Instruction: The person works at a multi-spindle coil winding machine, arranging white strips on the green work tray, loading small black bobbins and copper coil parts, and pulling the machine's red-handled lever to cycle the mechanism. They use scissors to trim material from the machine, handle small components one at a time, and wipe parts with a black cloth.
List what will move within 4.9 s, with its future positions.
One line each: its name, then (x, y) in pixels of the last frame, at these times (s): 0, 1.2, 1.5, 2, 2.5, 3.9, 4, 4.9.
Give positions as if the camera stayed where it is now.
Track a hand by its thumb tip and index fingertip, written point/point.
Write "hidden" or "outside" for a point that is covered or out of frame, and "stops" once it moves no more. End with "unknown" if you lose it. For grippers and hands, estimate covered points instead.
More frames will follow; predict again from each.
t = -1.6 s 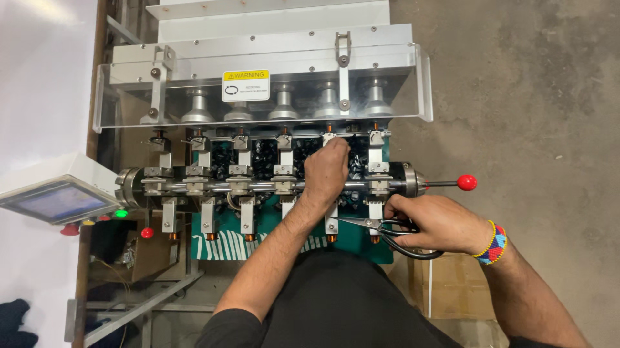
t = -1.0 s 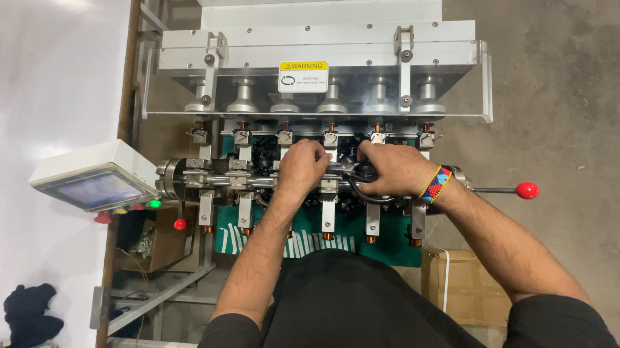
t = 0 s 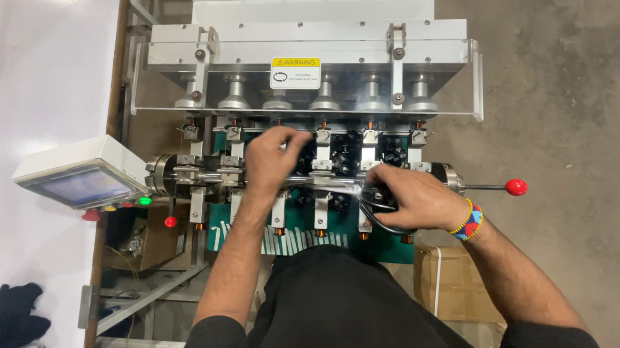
black-handled scissors: (366, 198) (346, 222) (335, 221) (266, 171) (256, 166) (219, 165) (214, 165) (335, 276)
left hand: (304, 137)/(296, 137) (293, 144)/(291, 144) (297, 146)/(294, 140) (233, 146)/(225, 148) (238, 144)/(230, 148) (196, 146)/(188, 148) (196, 149)/(192, 150) (206, 139)/(206, 134)
right hand: (373, 219)/(373, 181) (357, 235)/(349, 206) (345, 234)/(341, 205) (275, 189)/(280, 155) (264, 181)/(270, 151) (225, 177)/(231, 149) (221, 177)/(225, 150) (333, 277)/(337, 266)

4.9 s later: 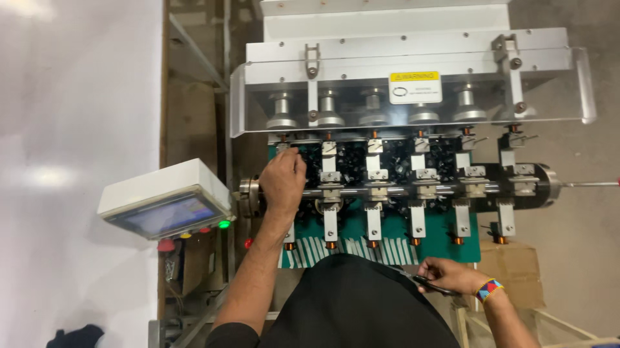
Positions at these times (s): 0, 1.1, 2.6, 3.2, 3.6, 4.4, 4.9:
black-handled scissors: (422, 282) hidden hidden hidden hidden (441, 211) (441, 211)
copper coil on black bobbin: (503, 240) (500, 238) (439, 274) (391, 284) (400, 259) (408, 273) (426, 266)
white tape strip: hidden hidden hidden hidden (418, 254) (418, 254) (432, 293)
left hand: (300, 157)/(297, 151) (502, 227)/(519, 216) (441, 287)/(446, 268) (386, 288)/(391, 274) (400, 268)/(398, 250) (412, 283)/(402, 261) (421, 283)/(430, 261)
right hand: (421, 283)/(420, 272) (423, 276)/(416, 265) (445, 259)/(456, 288) (402, 274)/(400, 273) (402, 288)/(399, 296) (413, 244)/(411, 241) (425, 269)/(424, 257)

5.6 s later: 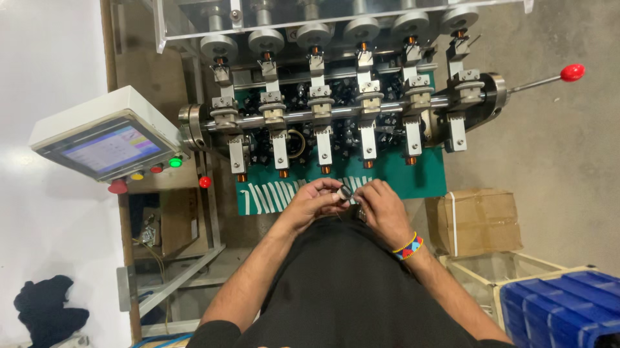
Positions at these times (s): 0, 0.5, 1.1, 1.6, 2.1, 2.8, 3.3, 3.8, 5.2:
copper coil on black bobbin: (344, 193) (358, 194) (394, 196) (413, 170) stops
copper coil on black bobbin: (412, 160) (412, 160) (412, 160) (412, 160) (406, 166) (347, 182) (343, 198) (359, 182) (334, 189)
white tape strip: (344, 195) (359, 194) hidden hidden hidden hidden hidden hidden hidden
white tape strip: (373, 187) (373, 187) (373, 187) (373, 187) (373, 187) (373, 187) (373, 187) (373, 187) (344, 194)
left hand: (335, 195)/(340, 185) (353, 203)/(351, 167) (394, 199)/(383, 179) (395, 165)/(386, 168) (395, 177)/(393, 184) (346, 192)/(344, 172) (342, 207)/(342, 191) (355, 190)/(350, 178) (332, 193)/(334, 181)
right hand: (358, 200)/(359, 196) (367, 195)/(360, 182) (398, 200)/(394, 190) (412, 177)/(414, 159) (401, 159)/(390, 167) (366, 185)/(356, 208) (355, 195)/(358, 198) (364, 207)/(360, 210) (362, 207)/(363, 206)

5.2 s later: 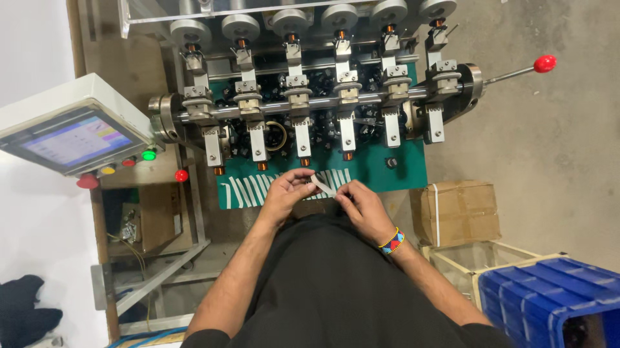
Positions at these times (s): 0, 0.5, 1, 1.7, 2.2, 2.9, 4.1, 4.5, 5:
copper coil on black bobbin: (312, 181) (316, 186) (351, 193) (391, 191) (399, 167) stops
copper coil on black bobbin: (348, 156) (348, 156) (348, 156) (348, 156) (348, 156) (339, 177) (342, 171) (325, 179) (325, 180)
white tape strip: (324, 187) (322, 185) (350, 194) hidden hidden hidden hidden hidden hidden
white tape strip: (347, 176) (347, 176) (347, 176) (347, 176) (347, 176) (347, 176) (347, 176) (347, 176) (339, 186)
left hand: (311, 185)/(313, 173) (318, 199)/(321, 172) (349, 205)/(347, 169) (362, 174)/(349, 177) (332, 159)/(327, 154) (327, 193)/(327, 176) (341, 179)/(336, 162) (324, 186)/(316, 174) (327, 191)/(318, 169)
right hand: (341, 198)/(342, 198) (342, 176)/(341, 172) (357, 188)/(357, 188) (389, 193)/(389, 189) (393, 169)/(394, 162) (346, 170)/(343, 188) (349, 194)/(351, 201) (353, 179)/(354, 166) (343, 192)/(342, 187)

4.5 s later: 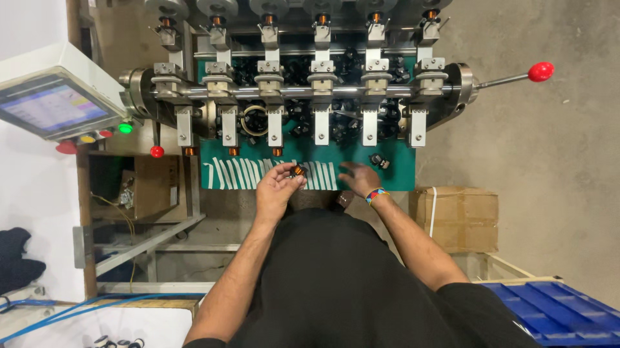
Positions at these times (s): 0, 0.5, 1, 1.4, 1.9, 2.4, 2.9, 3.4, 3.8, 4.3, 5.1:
copper coil on black bobbin: (297, 171) (293, 173) (287, 167) (294, 178) (306, 177) (327, 185) (363, 162) (358, 161) stops
copper coil on black bobbin: (277, 152) (277, 152) (277, 152) (277, 152) (277, 152) (277, 152) (277, 152) (277, 152) (271, 168) (254, 162) (293, 162)
white tape strip: (333, 176) (312, 180) (299, 177) (297, 178) (308, 177) (327, 185) hidden hidden hidden hidden hidden
left hand: (299, 178)/(294, 165) (298, 184)/(291, 161) (293, 178)/(293, 161) (291, 177)/(303, 171) (301, 181)/(313, 170) (323, 193)/(328, 178) (279, 125)/(274, 116) (285, 158)/(290, 160) (261, 186)/(263, 164) (263, 173)/(266, 154) (295, 171)/(295, 155)
right hand: (335, 173)/(339, 160) (315, 186)/(316, 181) (305, 192)/(304, 193) (308, 180)/(307, 175) (322, 172)/(323, 166) (329, 194)/(330, 178) (357, 164)/(363, 160) (300, 159)/(296, 153) (289, 162)/(283, 180) (271, 189)/(266, 198) (299, 190)/(298, 191)

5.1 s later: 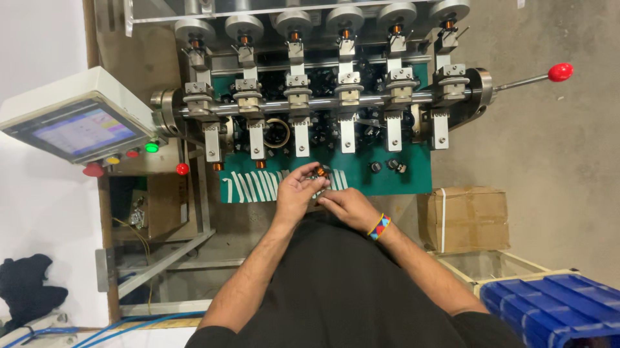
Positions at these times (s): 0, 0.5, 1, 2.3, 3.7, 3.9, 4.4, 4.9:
copper coil on black bobbin: (319, 172) (310, 182) (321, 180) (327, 186) (356, 169) stops
copper coil on black bobbin: (260, 164) (260, 164) (260, 164) (260, 164) (260, 164) (260, 164) (275, 197) (296, 166)
white tape strip: (344, 180) (345, 183) (323, 200) (331, 185) hidden hidden hidden hidden
left hand: (319, 180)/(317, 164) (313, 191)/(306, 174) (315, 195)/(319, 175) (324, 198)/(325, 166) (237, 173)/(235, 170) (269, 170)/(274, 171) (269, 208)/(273, 190) (300, 175)/(298, 158)
right hand: (325, 199)/(323, 200) (338, 173)/(339, 171) (322, 184)/(322, 172) (340, 176)/(335, 170) (326, 184)/(328, 170) (283, 182)/(281, 166) (294, 186)/(295, 208) (314, 200)/(312, 207)

